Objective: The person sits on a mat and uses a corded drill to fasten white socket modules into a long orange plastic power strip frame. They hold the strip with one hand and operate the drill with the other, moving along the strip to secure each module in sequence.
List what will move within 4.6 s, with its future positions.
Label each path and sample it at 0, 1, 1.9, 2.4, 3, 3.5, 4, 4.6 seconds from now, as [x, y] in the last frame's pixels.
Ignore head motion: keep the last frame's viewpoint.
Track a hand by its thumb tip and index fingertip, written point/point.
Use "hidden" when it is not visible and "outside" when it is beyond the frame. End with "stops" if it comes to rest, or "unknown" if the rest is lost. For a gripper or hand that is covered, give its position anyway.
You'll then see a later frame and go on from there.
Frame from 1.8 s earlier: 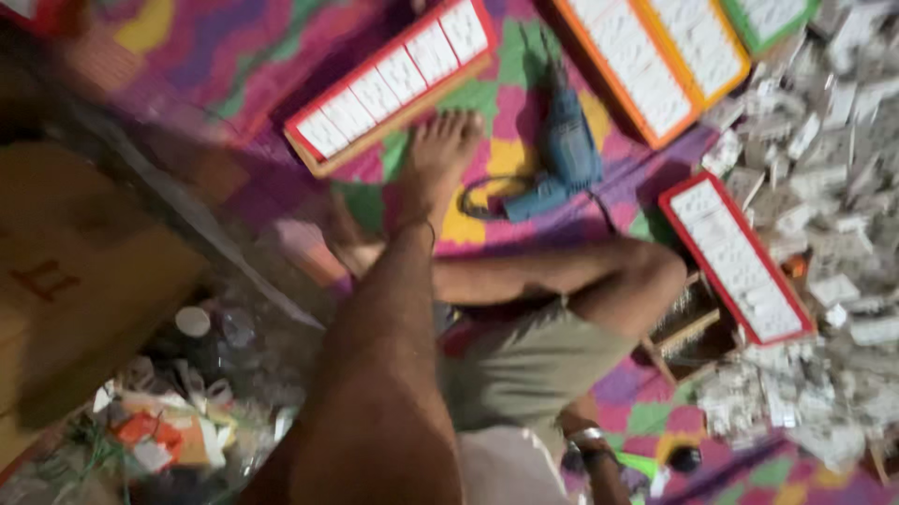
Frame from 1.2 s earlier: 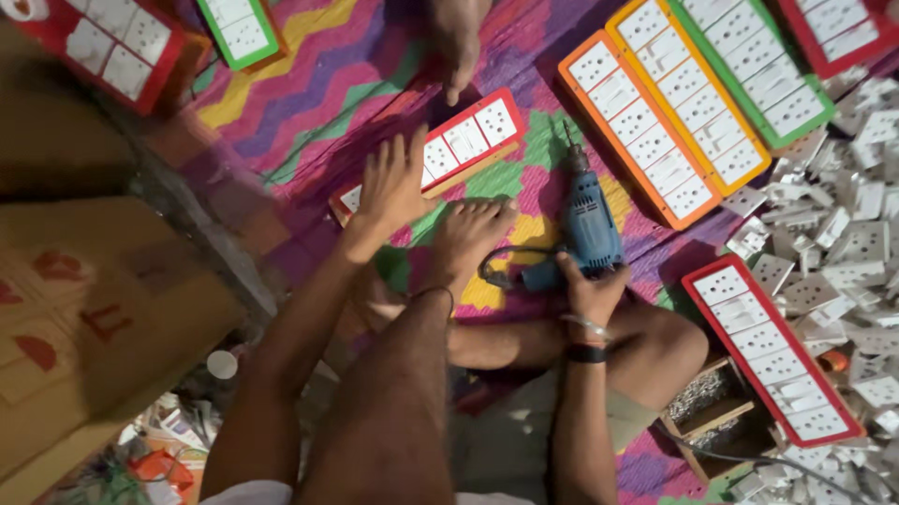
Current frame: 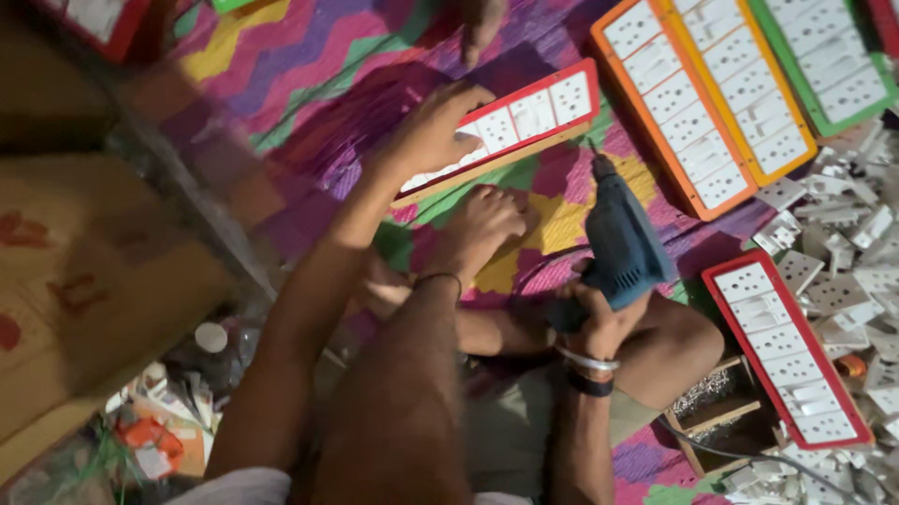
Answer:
blue corded drill: [621, 241] [533, 226] [574, 234] [571, 228] [614, 255] [656, 257] [658, 249] [648, 208]
long red power strip: [485, 135] [499, 116] [496, 114] [497, 109] [503, 108] [525, 96] [472, 113] [476, 110]
left hand: [479, 139]/[489, 99] [466, 130]/[468, 109] [492, 128]/[487, 86] [491, 129]/[489, 88] [502, 122]/[503, 61] [595, 101]/[613, 89] [535, 196]/[544, 189] [565, 82]/[576, 52]
right hand: [581, 287]/[620, 252] [515, 292]/[558, 228] [541, 292]/[565, 254] [537, 281]/[568, 246] [577, 302]/[592, 262] [620, 294]/[623, 262] [618, 287]/[618, 258] [607, 258]/[618, 218]

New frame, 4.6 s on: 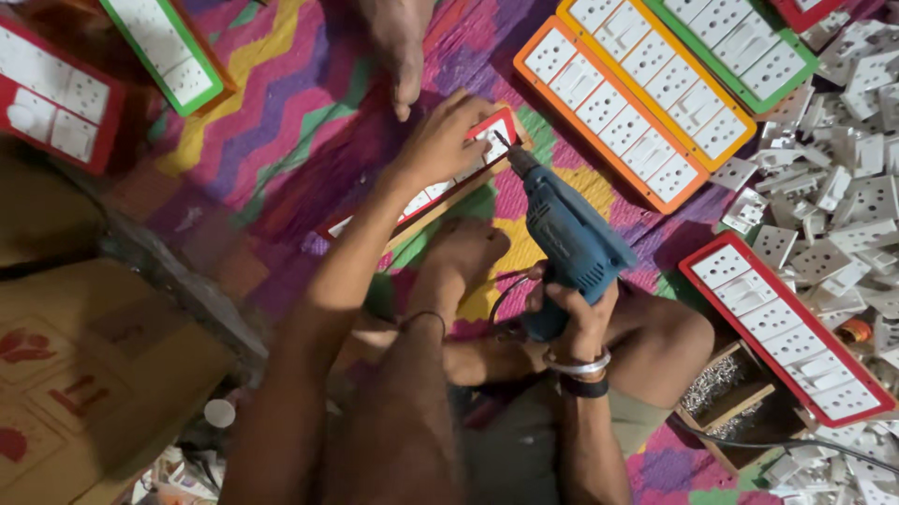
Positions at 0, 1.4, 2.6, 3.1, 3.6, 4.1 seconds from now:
blue corded drill: [569, 238] [548, 246] [551, 252] [537, 245] [533, 248] [542, 253]
left hand: [486, 143]/[488, 117] [467, 153]/[462, 133] [465, 161]/[462, 126] [460, 160]/[451, 136] [458, 157]/[450, 135] [461, 167]/[458, 134]
right hand: [555, 290]/[560, 250] [539, 300]/[539, 256] [535, 303]/[537, 266] [530, 300]/[527, 260] [526, 303]/[524, 265] [526, 306]/[529, 269]

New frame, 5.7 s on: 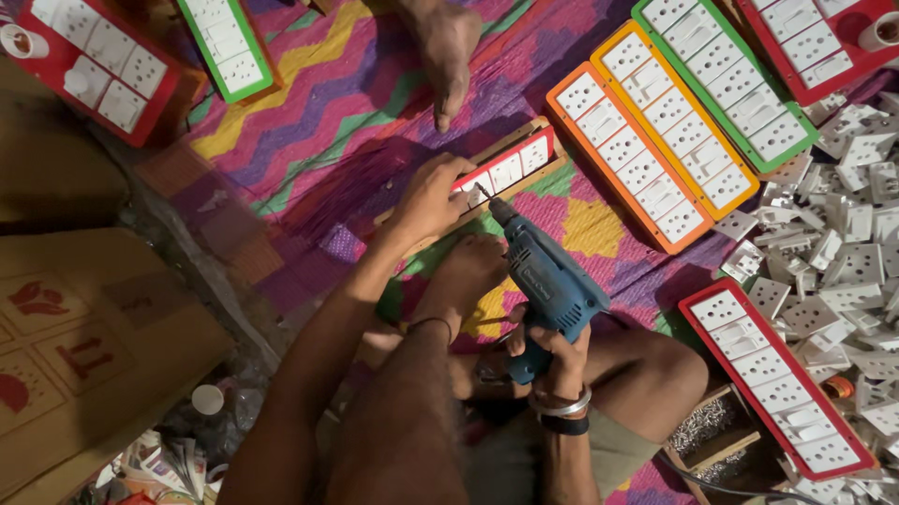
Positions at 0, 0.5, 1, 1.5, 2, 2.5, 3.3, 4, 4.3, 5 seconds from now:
blue corded drill: [551, 281] [547, 271] [531, 285] [524, 272] [515, 296] [506, 307] [518, 299] [506, 295] [506, 295] [498, 301]
long red power strip: [464, 189] [466, 183] [467, 176] [463, 170] [473, 175] [472, 181] [478, 173] [483, 163] [486, 160] [492, 168]
left hand: [471, 190]/[471, 170] [465, 197]/[473, 166] [447, 184]/[449, 166] [443, 187]/[444, 168] [434, 203]/[431, 176] [430, 202]/[432, 181] [430, 201]/[432, 177] [429, 195]/[427, 176] [429, 196]/[424, 178] [411, 207]/[416, 191]
right hand: [538, 330]/[533, 291] [527, 331]/[529, 294] [521, 335]/[519, 295] [511, 323]/[510, 289] [502, 346]/[513, 303] [501, 350]/[504, 310] [508, 344]/[510, 304] [497, 345]/[505, 303] [497, 339]/[508, 301] [491, 347]/[505, 295]

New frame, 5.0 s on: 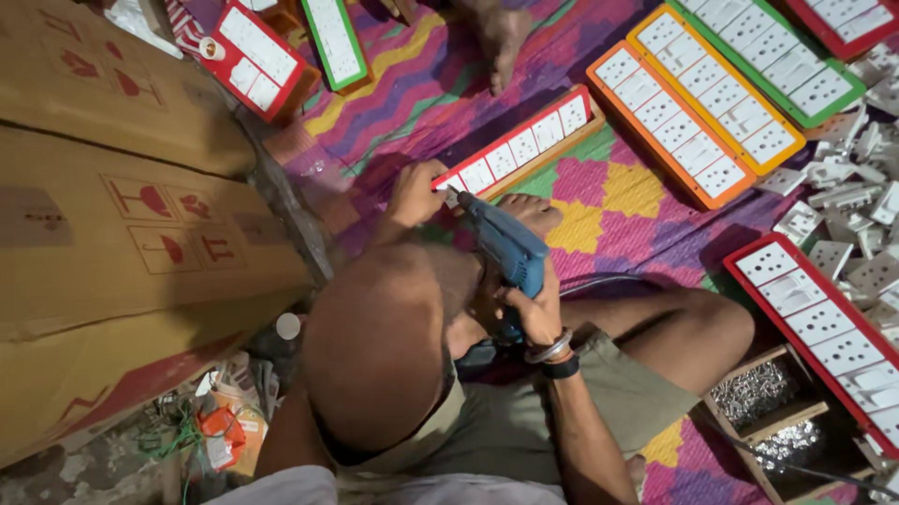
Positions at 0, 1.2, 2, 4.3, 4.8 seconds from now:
blue corded drill: [508, 248] [649, 316] [708, 297] [632, 342] [632, 342]
long red power strip: [508, 154] [533, 231] [556, 206] hidden hidden
long orange power strip: [670, 123] [670, 123] [670, 123] [670, 123] [680, 224]
left hand: [442, 188]/[446, 175] [500, 211]/[498, 199] [553, 266]/[530, 200] outside [605, 208]/[608, 150]
right hand: [503, 292]/[516, 245] [681, 337]/[678, 322] [699, 310]/[716, 308] [536, 238]/[569, 199] [696, 314]/[732, 314]

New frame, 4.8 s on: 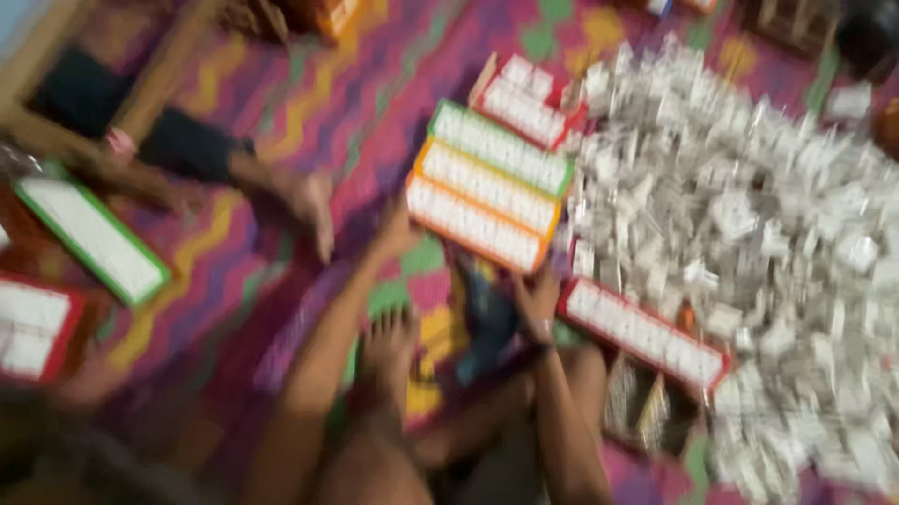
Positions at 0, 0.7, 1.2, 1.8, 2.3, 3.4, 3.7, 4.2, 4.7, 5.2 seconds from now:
blue corded drill: [487, 316] [487, 316] [487, 316] [487, 316] [477, 320] [599, 314] [522, 293] [508, 297] [494, 308] [503, 307]
long orange power strip: [475, 224] [421, 251] [425, 248] [427, 241] [423, 249] [407, 244] [386, 257] [377, 262] stops
left hand: [423, 232]/[406, 189] [419, 287]/[420, 228] [427, 285]/[413, 227] [431, 279]/[417, 221] [414, 279]/[410, 223] [395, 277]/[384, 234] [399, 280]/[384, 233] [433, 274]/[413, 239] [424, 278]/[401, 236] [398, 273]/[385, 229]
right hand: [512, 281]/[529, 271] [634, 360]/[592, 319] outside outside/[746, 477] [493, 356]/[533, 312] [577, 343]/[568, 308] [511, 321]/[512, 296] [515, 318]/[492, 294] [505, 329]/[489, 309] [503, 328]/[493, 300]

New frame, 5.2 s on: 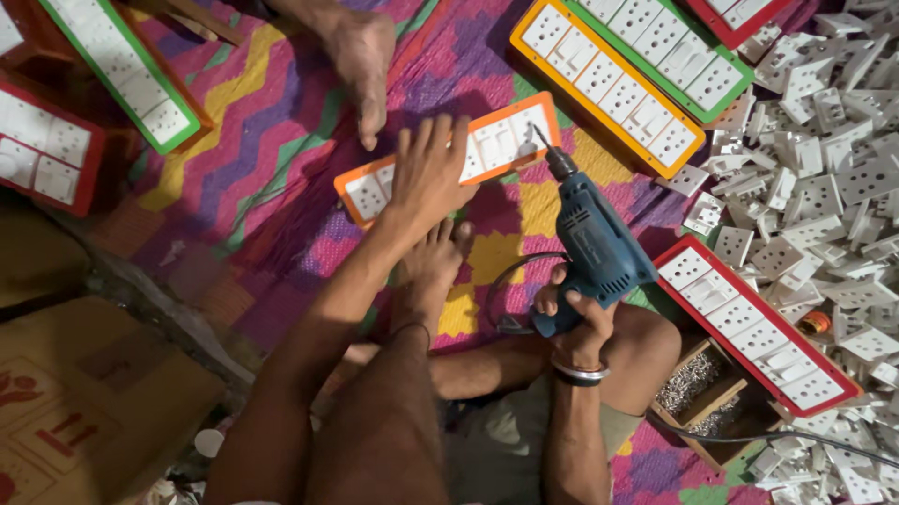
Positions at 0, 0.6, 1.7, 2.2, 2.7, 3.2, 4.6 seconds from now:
blue corded drill: [598, 241] [583, 248] [584, 236] [561, 247] [545, 262] [537, 252] [521, 265]
left hand: [469, 180]/[464, 120] [487, 163]/[480, 124] [507, 143]/[520, 115] [495, 149]/[497, 127] [479, 161]/[480, 136] [477, 161]/[475, 142] [456, 174]/[453, 153]
right hand: [573, 295]/[575, 250] [552, 299]/[562, 263] [553, 289]/[562, 255] [535, 300]/[544, 264] [522, 311]/[547, 261] [513, 301]/[531, 269] [503, 318]/[535, 258]

